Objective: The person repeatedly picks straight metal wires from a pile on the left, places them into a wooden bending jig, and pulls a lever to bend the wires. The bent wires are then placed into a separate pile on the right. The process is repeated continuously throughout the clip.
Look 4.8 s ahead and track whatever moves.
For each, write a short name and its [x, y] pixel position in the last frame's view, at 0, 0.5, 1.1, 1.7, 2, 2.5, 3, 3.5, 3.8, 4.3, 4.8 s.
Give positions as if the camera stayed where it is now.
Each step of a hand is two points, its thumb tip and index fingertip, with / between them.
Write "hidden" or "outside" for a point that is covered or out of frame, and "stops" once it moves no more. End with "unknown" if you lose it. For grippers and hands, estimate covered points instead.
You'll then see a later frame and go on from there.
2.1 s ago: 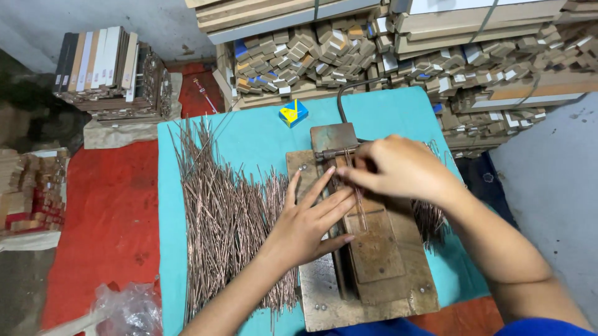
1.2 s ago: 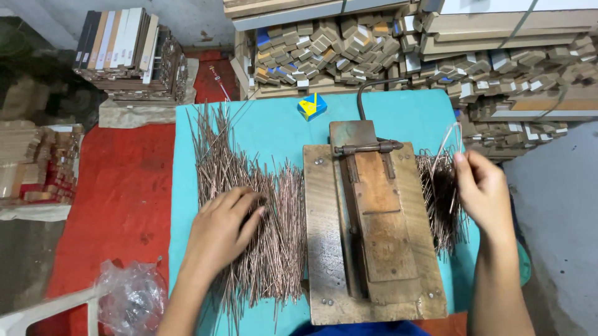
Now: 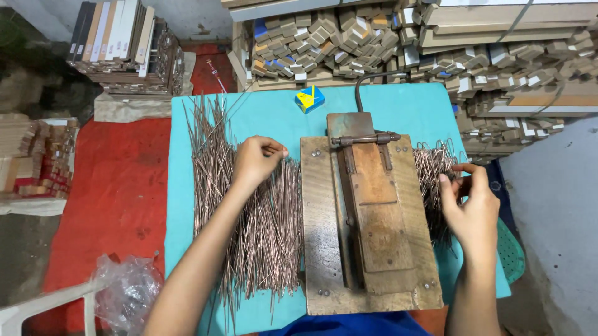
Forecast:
thin copper wires: [283, 182] [282, 148] hidden [510, 126] [521, 106] [457, 40] [395, 69] [402, 91] [421, 103] [431, 101] [424, 103]
left hand: [288, 153]/[286, 153] [270, 102]/[266, 101] [400, 61]/[399, 63] [477, 79]/[480, 65] [463, 84]/[468, 71] [400, 8]/outside [356, 158]/[370, 133] [361, 207]/[379, 177] [365, 212]/[381, 175] [370, 228]/[387, 188] [376, 238]/[385, 185]
right hand: [445, 178]/[457, 171] [433, 179]/[434, 169] [336, 152]/[334, 142] [378, 161]/[370, 159] [382, 159]/[379, 153] [377, 76]/[376, 71] [366, 96]/[362, 93] [365, 119]/[363, 117] [361, 136]/[358, 134] [365, 99]/[361, 106] [373, 73]/[385, 83]

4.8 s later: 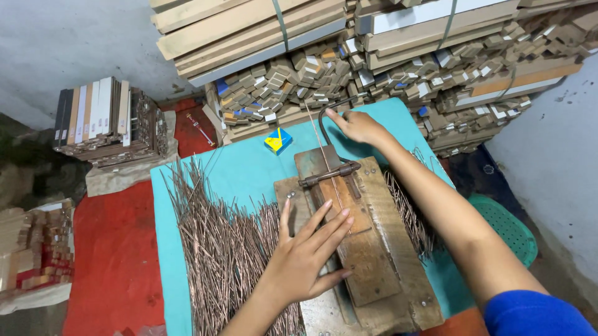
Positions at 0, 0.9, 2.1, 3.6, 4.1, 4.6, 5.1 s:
curved metal jig lever: [320, 119] [360, 35] [456, 190] [320, 126] stops
thin copper wires: [323, 156] [323, 156] [323, 156] [338, 208] [343, 93] [428, 211] hidden
left hand: [354, 273]/[351, 219] [359, 283]/[350, 218] [359, 280]/[351, 218] [349, 272]/[340, 221] [253, 230]/[250, 213] [273, 220]/[269, 201] [274, 207]/[269, 203]
right hand: [326, 111]/[343, 113] [336, 62]/[356, 24] [405, 184]/[415, 145] [338, 196]/[355, 204] [344, 90]/[357, 116] [425, 197]/[427, 211] [433, 207]/[439, 205]

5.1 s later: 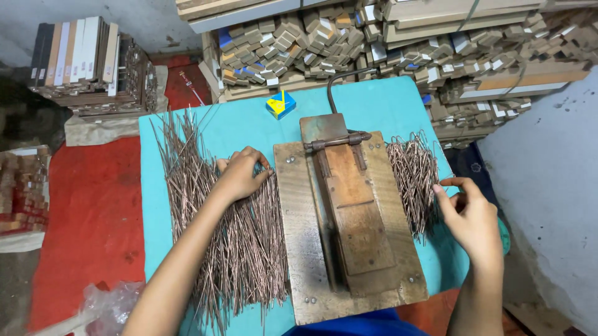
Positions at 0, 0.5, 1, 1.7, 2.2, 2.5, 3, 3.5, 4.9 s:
thin copper wires: hidden [266, 199] [250, 187] [316, 235] [379, 158] [412, 128] [384, 111] [371, 71] [341, 119]
left hand: [271, 172]/[265, 169] [265, 167]/[261, 166] [246, 152]/[241, 148] [285, 101]/[275, 118] [378, 80]/[375, 91] [425, 77]/[404, 44] [391, 88]/[398, 75] [345, 70]/[351, 32] [345, 220]/[358, 183]
right hand: [437, 189]/[442, 188] [462, 184]/[462, 178] [458, 182]/[462, 171] [343, 193]/[334, 153] [336, 149]/[329, 150] [358, 144]/[350, 145] [347, 145]/[341, 135] [358, 74]/[359, 73] [327, 108]/[325, 116]

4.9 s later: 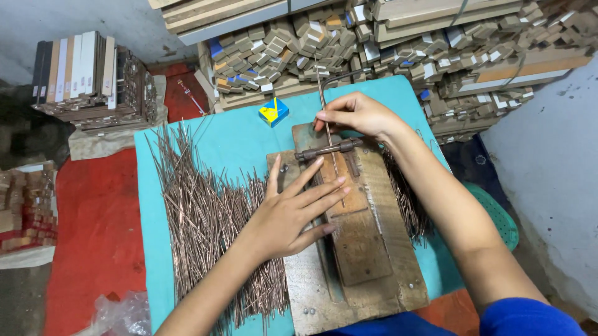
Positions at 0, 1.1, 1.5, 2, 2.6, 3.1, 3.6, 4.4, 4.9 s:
curved metal jig lever: [321, 95] outside [468, 189] [460, 253] [320, 46] [318, 93] stops
thin copper wires: [327, 129] [351, 202] [351, 202] [351, 202] [351, 202] [351, 196] [329, 127] [412, 180] hidden
left hand: [337, 229]/[349, 190] [342, 253]/[346, 192] [343, 252]/[346, 191] [342, 251]/[346, 192] [341, 252]/[344, 192] [340, 251]/[343, 192] [274, 200]/[276, 167] [247, 188]/[250, 180] [252, 180]/[245, 177]
right hand: [317, 114]/[315, 122] [321, 9]/[328, 10] [396, 156]/[437, 134] [410, 207]/[450, 177] [318, 69]/[330, 61] [336, 155]/[361, 167] [328, 111]/[339, 114] [411, 173]/[415, 175] [429, 177]/[440, 167]

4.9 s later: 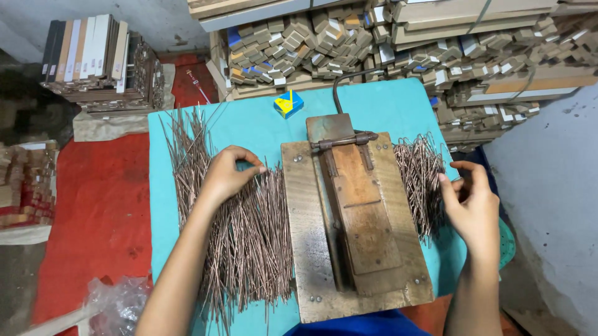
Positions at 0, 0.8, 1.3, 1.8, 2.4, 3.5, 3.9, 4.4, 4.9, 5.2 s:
curved metal jig lever: [335, 90] [335, 90] [335, 90] [335, 90] [335, 90] [335, 90] [335, 90] [335, 90] [337, 87] [342, 15]
thin copper wires: [268, 198] [279, 198] [338, 195] [383, 80] [373, 69] [351, 100] [348, 122] [351, 125] [364, 184] [364, 184]
left hand: [265, 169]/[258, 166] [248, 112]/[243, 112] [315, 71]/[309, 75] [341, 134]/[340, 102] [355, 132]/[354, 122] [332, 196]/[344, 183] [351, 220]/[362, 183] [361, 241]/[367, 189] [366, 268]/[367, 188] [363, 266]/[363, 185]
right hand: [443, 178]/[454, 169] [380, 173]/[372, 152] [301, 175]/[296, 171] [355, 99]/[348, 97] [361, 80]/[360, 75] [343, 88]/[342, 84] [341, 136]/[336, 132] [334, 114]/[330, 120] [335, 90]/[340, 102] [336, 45]/[350, 64]

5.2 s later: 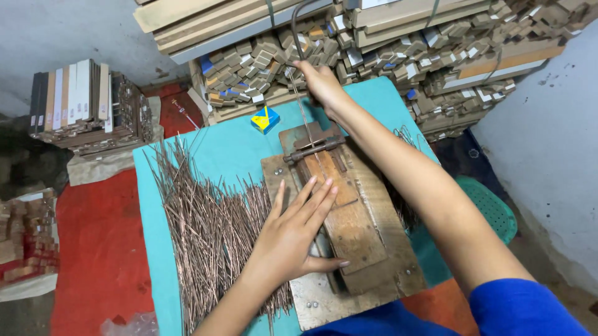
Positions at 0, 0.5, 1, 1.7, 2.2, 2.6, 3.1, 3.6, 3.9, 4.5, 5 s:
curved metal jig lever: [295, 34] [437, 158] [433, 232] [304, 92] [306, 98] stops
thin copper wires: [308, 131] [308, 131] [308, 131] [308, 131] [329, 187] [324, 83] [406, 166] [406, 171] hidden hidden hidden
left hand: [347, 266]/[334, 189] [348, 264]/[336, 188] [346, 260]/[335, 191] [345, 262]/[336, 195] [347, 257]/[328, 196] [351, 277]/[329, 215] [364, 292]/[336, 220] [363, 291]/[337, 221] [348, 290]/[340, 222] [357, 296]/[343, 222] [367, 295]/[325, 216]
right hand: [295, 62]/[311, 76] [367, 133]/[388, 106] [377, 182]/[390, 174] [302, 113]/[307, 112] [321, 182]/[333, 179] [314, 72]/[320, 88] [402, 163]/[410, 178] [403, 165]/[411, 168] [423, 160]/[431, 150] [388, 161]/[398, 134] [390, 162]/[400, 135]

